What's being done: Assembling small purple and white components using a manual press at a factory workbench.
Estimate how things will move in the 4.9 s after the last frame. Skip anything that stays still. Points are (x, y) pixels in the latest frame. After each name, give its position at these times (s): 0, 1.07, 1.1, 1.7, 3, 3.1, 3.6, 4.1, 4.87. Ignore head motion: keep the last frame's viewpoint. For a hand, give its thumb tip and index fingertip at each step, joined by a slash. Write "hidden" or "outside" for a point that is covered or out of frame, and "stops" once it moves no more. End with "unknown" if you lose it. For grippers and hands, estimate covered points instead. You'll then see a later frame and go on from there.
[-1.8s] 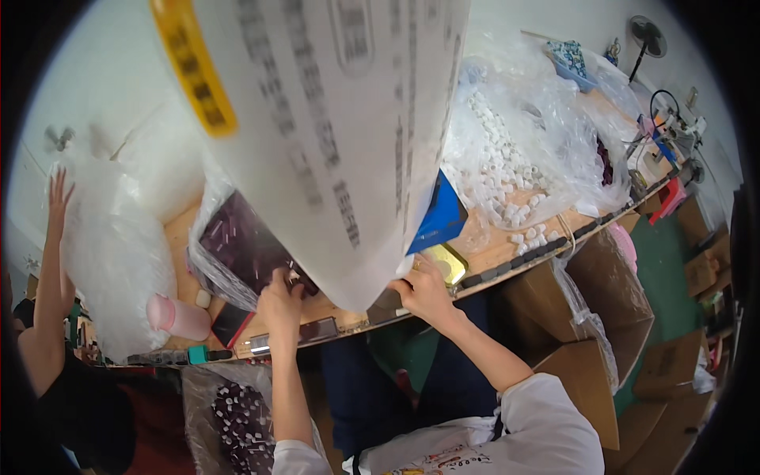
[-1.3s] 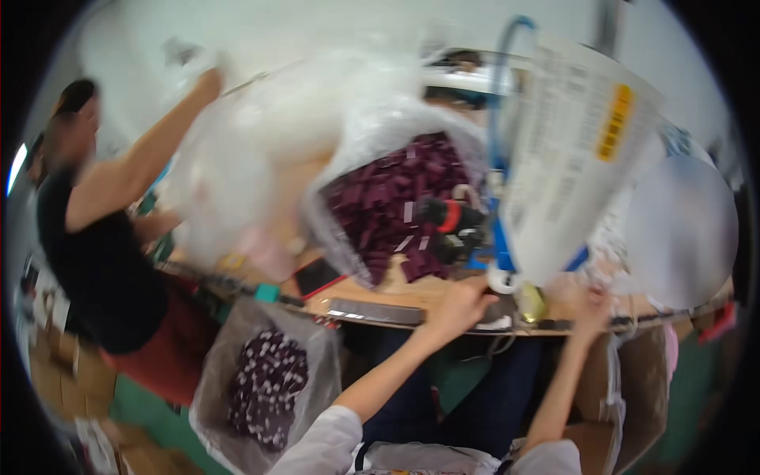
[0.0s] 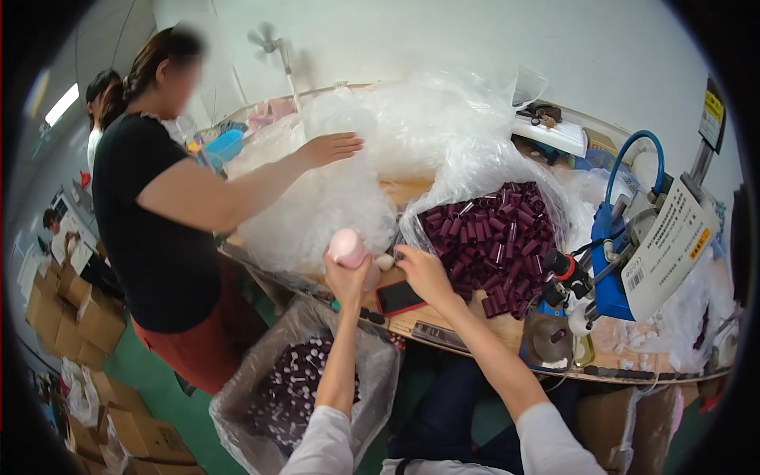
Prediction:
pink water bottle: (353, 255) (382, 259) (383, 258) (385, 254) (392, 264) stops
phone in red case: (401, 297) (418, 308) (418, 308) (416, 308) (436, 307) stops
purple tube: hidden hidden hidden hidden (565, 349) (565, 349) (565, 349) (519, 332) (511, 339)
white plastic insert: hidden hidden hidden hidden (483, 437) (527, 401) (569, 330) hidden hidden
left hand: (368, 256)/(331, 243) (400, 269)/(368, 249) (402, 268)/(370, 249) (405, 273)/(372, 250) (532, 463)/(560, 437) (536, 461)/(563, 440) (510, 346)/(516, 335) (506, 340)/(513, 327) (492, 334)/(499, 326)
right hand: (402, 266)/(398, 253) (417, 302)/(406, 292) (418, 301)/(407, 291) (420, 291)/(412, 275) (481, 441)/(486, 439) (527, 407)/(532, 403) (566, 334)/(572, 323) (585, 345)/(589, 334) (583, 337)/(588, 327)

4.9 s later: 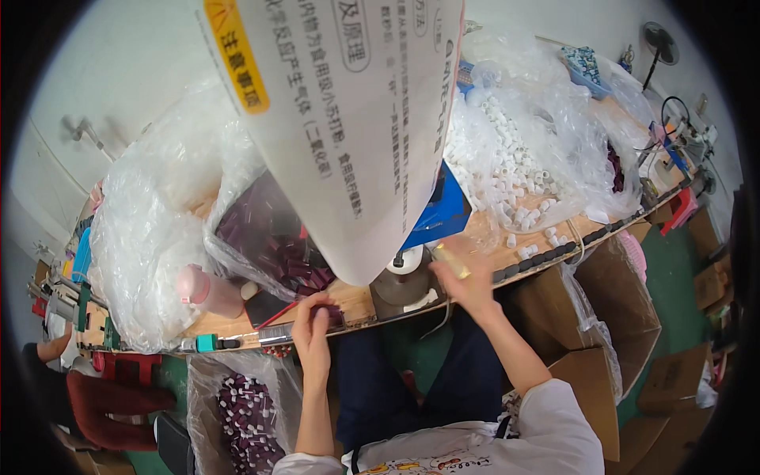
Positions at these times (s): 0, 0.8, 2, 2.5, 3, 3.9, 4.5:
purple tube: (331, 313) (379, 290) hidden (439, 351) (403, 313) (368, 300) (359, 310)
left hand: (324, 310)/(328, 298) (388, 287)/(374, 288) (477, 406)/(473, 402) (439, 364)/(437, 340) (408, 321)/(399, 301) (378, 309)/(368, 293) (370, 315)/(358, 299)
right hand: (444, 257)/(442, 244) (458, 215)/(462, 208) (478, 380)/(474, 392) (545, 341)/(550, 335) (458, 225)/(459, 214) (510, 316)/(508, 292) (420, 252)/(421, 245)

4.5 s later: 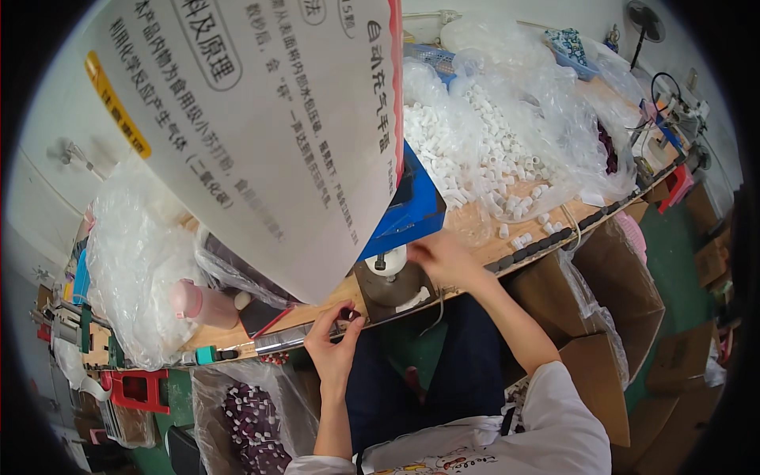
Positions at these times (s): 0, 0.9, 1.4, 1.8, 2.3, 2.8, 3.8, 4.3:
purple tube: (348, 315) (363, 280) hidden hidden hidden hidden hidden hidden
left hand: (361, 319)/(349, 303) (385, 275)/(374, 259) (394, 282)/(383, 267) (397, 280)/(385, 270) (398, 281)/(387, 270) (395, 283)/(384, 267) (379, 283)/(371, 271) (297, 312)/(289, 293)
right hand: (408, 251)/(408, 244) (454, 243)/(454, 234) (493, 226)/(499, 221) (493, 223)/(495, 214) (401, 270)/(395, 258) (402, 284)/(384, 268) (422, 243)/(422, 236) (395, 275)/(383, 266)

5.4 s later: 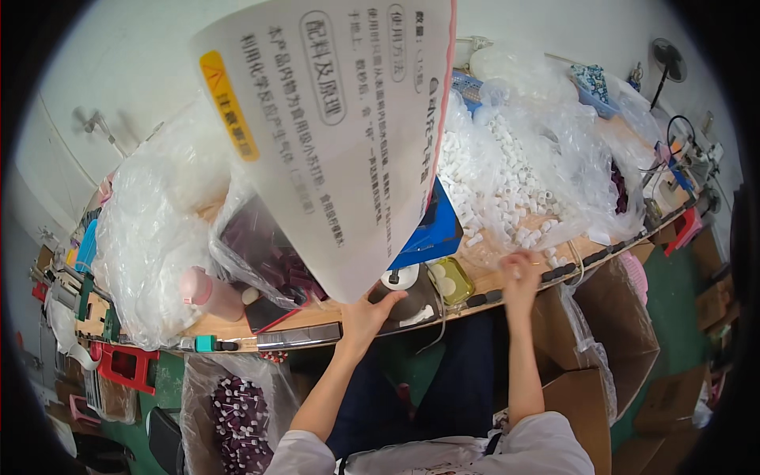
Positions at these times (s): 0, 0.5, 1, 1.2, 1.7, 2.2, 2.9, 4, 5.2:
left hand: (404, 294)/(390, 281) (398, 301)/(393, 286) (404, 301)/(399, 284) (409, 300)/(396, 284) (403, 302)/(393, 284) (261, 365)/(248, 351) (354, 315)/(343, 295) (405, 298)/(395, 282) (404, 306)/(387, 279)
right hand: (498, 266)/(503, 265) (453, 269)/(453, 265) (407, 294)/(403, 290) (471, 271)/(470, 261) (490, 255)/(492, 241) (462, 247)/(461, 238) (420, 290)/(418, 274) (471, 277)/(474, 271) (470, 232)/(472, 229)

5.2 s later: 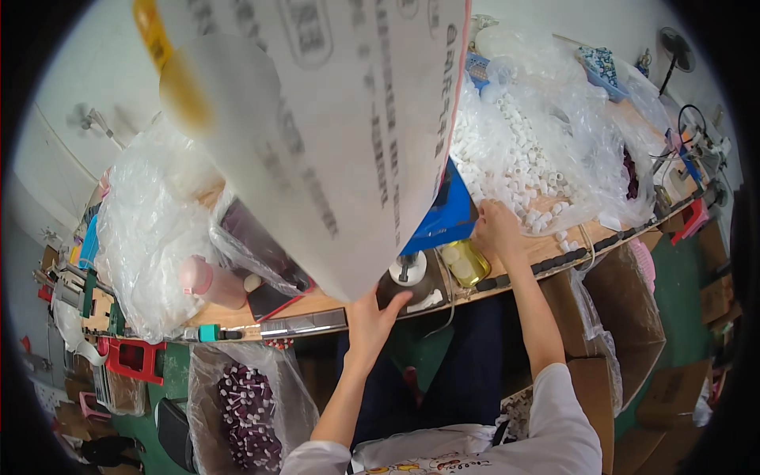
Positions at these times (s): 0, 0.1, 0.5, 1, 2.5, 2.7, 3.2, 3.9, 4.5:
left hand: (413, 291)/(394, 263) (412, 289)/(400, 266) (417, 283)/(405, 265) (395, 279)/(390, 266) (329, 283)/(316, 276) (341, 287)/(332, 280) (393, 293)/(380, 274) (411, 282)/(401, 266) (405, 274)/(394, 264)
right hand: (479, 214)/(481, 210) (475, 213)/(479, 208) (419, 257)/(419, 244) (420, 252)/(420, 242) (523, 218)/(524, 213) (542, 212)/(541, 202) (470, 259)/(472, 247) (417, 276)/(409, 269) (463, 224)/(457, 223)

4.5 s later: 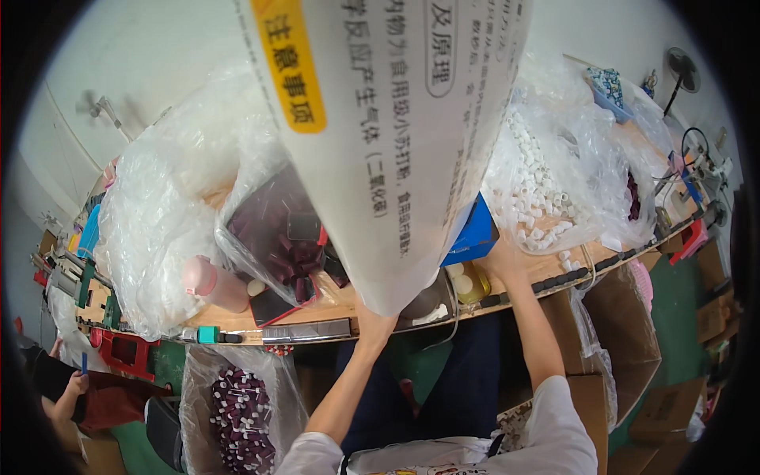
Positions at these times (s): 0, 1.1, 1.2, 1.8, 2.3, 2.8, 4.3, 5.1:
purple tube: hidden (348, 298) (346, 298) (379, 284) (395, 291) hidden hidden hidden
left hand: (411, 284)/(401, 273) (349, 289)/(342, 274) (346, 288)/(340, 276) (371, 282)/(375, 264) (420, 290)/(409, 274) (421, 293)/(404, 282) (403, 292)/(398, 278) (323, 290)/(314, 274)
right hand: (469, 237)/(463, 236) (405, 287)/(398, 276) (409, 287)/(402, 278) (520, 223)/(526, 216) (533, 233)/(537, 232) (534, 230)/(533, 229) (468, 230)/(469, 221) (419, 282)/(415, 272)

